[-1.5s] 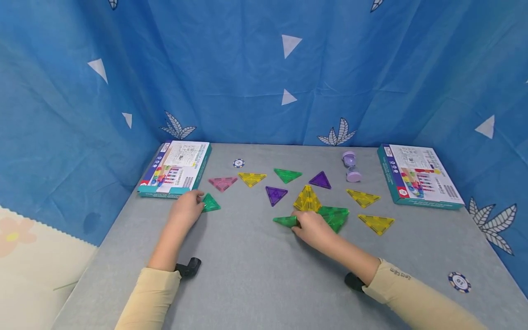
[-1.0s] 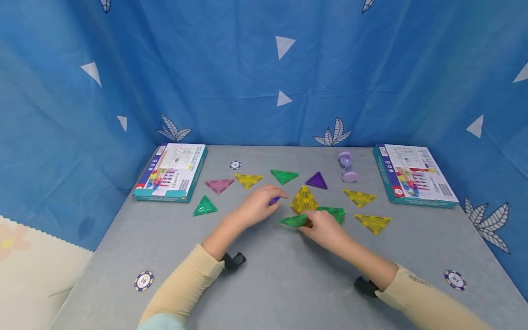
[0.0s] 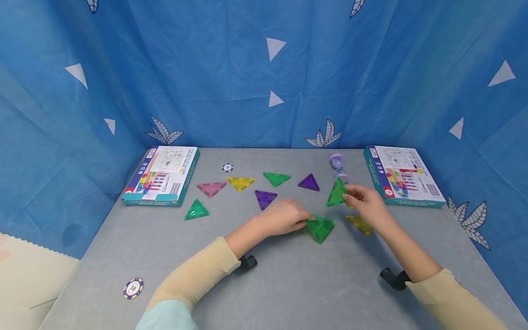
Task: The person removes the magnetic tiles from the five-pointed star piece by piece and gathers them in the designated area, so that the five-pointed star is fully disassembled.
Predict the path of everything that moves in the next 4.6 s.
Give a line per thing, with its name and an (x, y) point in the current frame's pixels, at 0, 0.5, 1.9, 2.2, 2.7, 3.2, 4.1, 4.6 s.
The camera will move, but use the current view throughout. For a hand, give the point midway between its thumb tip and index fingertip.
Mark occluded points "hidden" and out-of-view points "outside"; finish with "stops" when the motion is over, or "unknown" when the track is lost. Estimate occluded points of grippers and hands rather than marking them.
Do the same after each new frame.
green triangular magnetic tile: (337, 193) (313, 206) (304, 209) stops
green triangular magnetic tile: (320, 229) (298, 248) (294, 249) (302, 241) (314, 231) (259, 207) (235, 207) (235, 207)
left hand: (310, 225) (285, 246) (287, 259) (286, 259) (289, 262) stops
right hand: (344, 193) (311, 199) (298, 259) (313, 250) (326, 230) (267, 198) (275, 205) (305, 258)

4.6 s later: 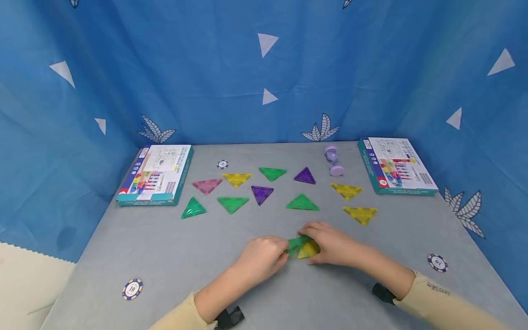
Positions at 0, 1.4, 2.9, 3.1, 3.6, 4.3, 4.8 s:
green triangular magnetic tile: (296, 244) (292, 246) (290, 231) (290, 232) (300, 234) stops
yellow equilateral magnetic tile: (309, 249) hidden hidden hidden (339, 228) stops
yellow right-triangle magnetic tile: hidden (276, 247) (261, 251) (261, 251) (255, 253) (259, 239) (253, 224)
left hand: (285, 258) (281, 253) (265, 254) (265, 253) (255, 256) (253, 257) (255, 261)
right hand: (304, 251) (310, 233) (296, 225) (294, 225) (257, 260) (271, 237) (263, 219)

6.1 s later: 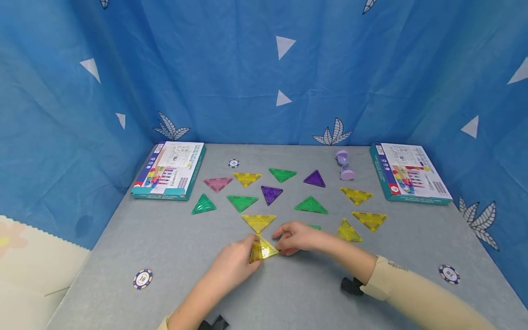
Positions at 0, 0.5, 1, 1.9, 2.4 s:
yellow right-triangle magnetic tile: (256, 250) (254, 250) (236, 233) (185, 232) (181, 230)
yellow equilateral magnetic tile: (267, 249) (263, 249) (252, 229) (239, 230) (226, 229)
left hand: (259, 255) (254, 254) (231, 231) (179, 233) (174, 232)
right hand: (274, 245) (265, 247) (260, 233) (245, 229) (232, 228)

